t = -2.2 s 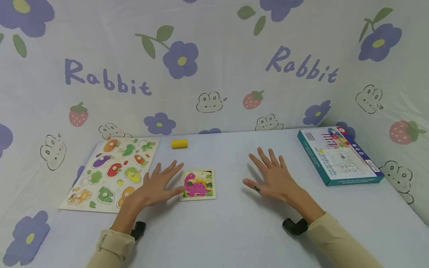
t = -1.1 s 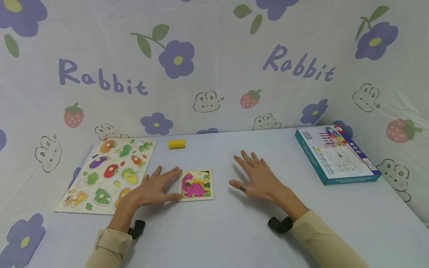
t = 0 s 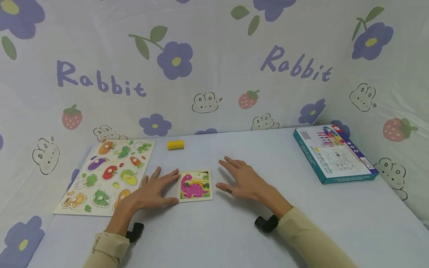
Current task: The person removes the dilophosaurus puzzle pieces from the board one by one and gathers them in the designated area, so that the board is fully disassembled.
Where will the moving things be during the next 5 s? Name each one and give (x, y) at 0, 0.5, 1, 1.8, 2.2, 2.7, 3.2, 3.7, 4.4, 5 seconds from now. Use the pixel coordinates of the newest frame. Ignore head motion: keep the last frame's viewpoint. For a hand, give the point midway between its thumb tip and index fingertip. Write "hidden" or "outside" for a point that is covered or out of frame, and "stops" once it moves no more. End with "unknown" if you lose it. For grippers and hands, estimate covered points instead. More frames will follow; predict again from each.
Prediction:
right hand: (221, 169) (213, 171) (204, 174) (195, 174) (193, 172) stops

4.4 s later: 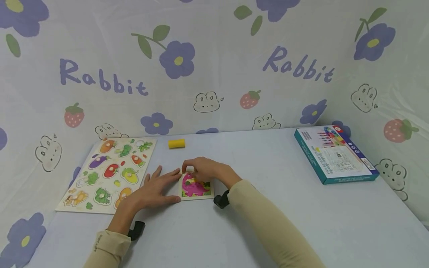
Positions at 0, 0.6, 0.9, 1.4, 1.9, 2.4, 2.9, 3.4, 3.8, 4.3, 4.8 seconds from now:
pink dinosaur head puzzle piece: (188, 176) (188, 175) (188, 175) (187, 175) (188, 175) (188, 175) (188, 175) (190, 174) (201, 175) (217, 174) (221, 174)
right hand: (194, 171) (194, 170) (194, 170) (193, 169) (193, 168) (194, 167) (195, 167) (198, 166) (207, 166) (222, 165) (225, 165)

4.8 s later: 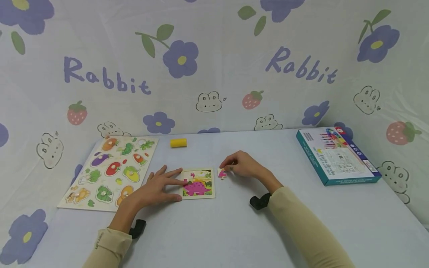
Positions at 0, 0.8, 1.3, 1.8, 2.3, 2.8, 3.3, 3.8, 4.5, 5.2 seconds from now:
right hand: (226, 165) (227, 165) (227, 165) (225, 164) (213, 165) (205, 171) (201, 172) (201, 172) (201, 172) (203, 167)

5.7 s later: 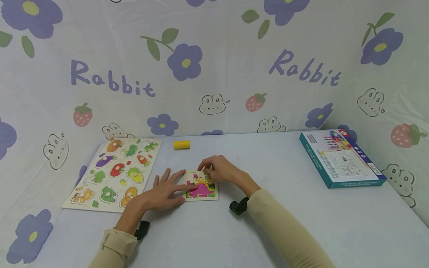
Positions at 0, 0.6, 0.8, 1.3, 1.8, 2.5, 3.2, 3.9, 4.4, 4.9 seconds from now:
cream puzzle piece with pink spot: (200, 176) (201, 174) (204, 173) (218, 173) (233, 175) (237, 175) (237, 176) (237, 176) (237, 177) hidden
right hand: (207, 168) (208, 166) (212, 166) (225, 165) (237, 167) (241, 168) (241, 169) (239, 173) (233, 170) (218, 174)

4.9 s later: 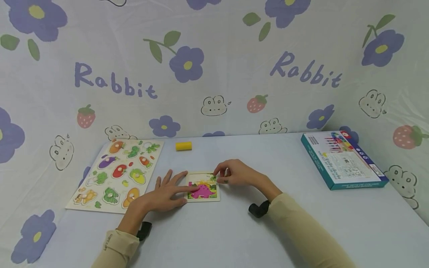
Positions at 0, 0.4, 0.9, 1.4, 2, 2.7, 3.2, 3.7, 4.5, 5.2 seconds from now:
green foliage corner puzzle piece: (212, 177) (212, 177) (212, 177) (212, 177) (212, 177) (211, 176) (212, 176) (214, 175) (237, 172) (253, 178)
right hand: (220, 175) (214, 177) (214, 178) (214, 178) (213, 177) (216, 171) (216, 169) (219, 166) (240, 165) (254, 170)

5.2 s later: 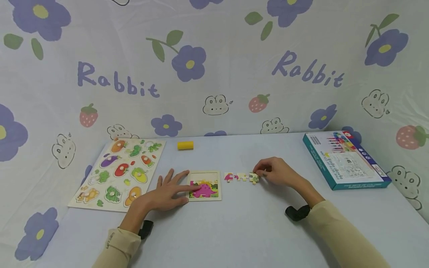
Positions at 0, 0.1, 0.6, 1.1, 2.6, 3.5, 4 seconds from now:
pink dinosaur head puzzle piece: (229, 177) (229, 177) (229, 177) (229, 177) (228, 177) (203, 181) (197, 180)
right hand: (256, 170) (256, 170) (256, 169) (256, 170) (227, 170) (207, 177) (205, 179)

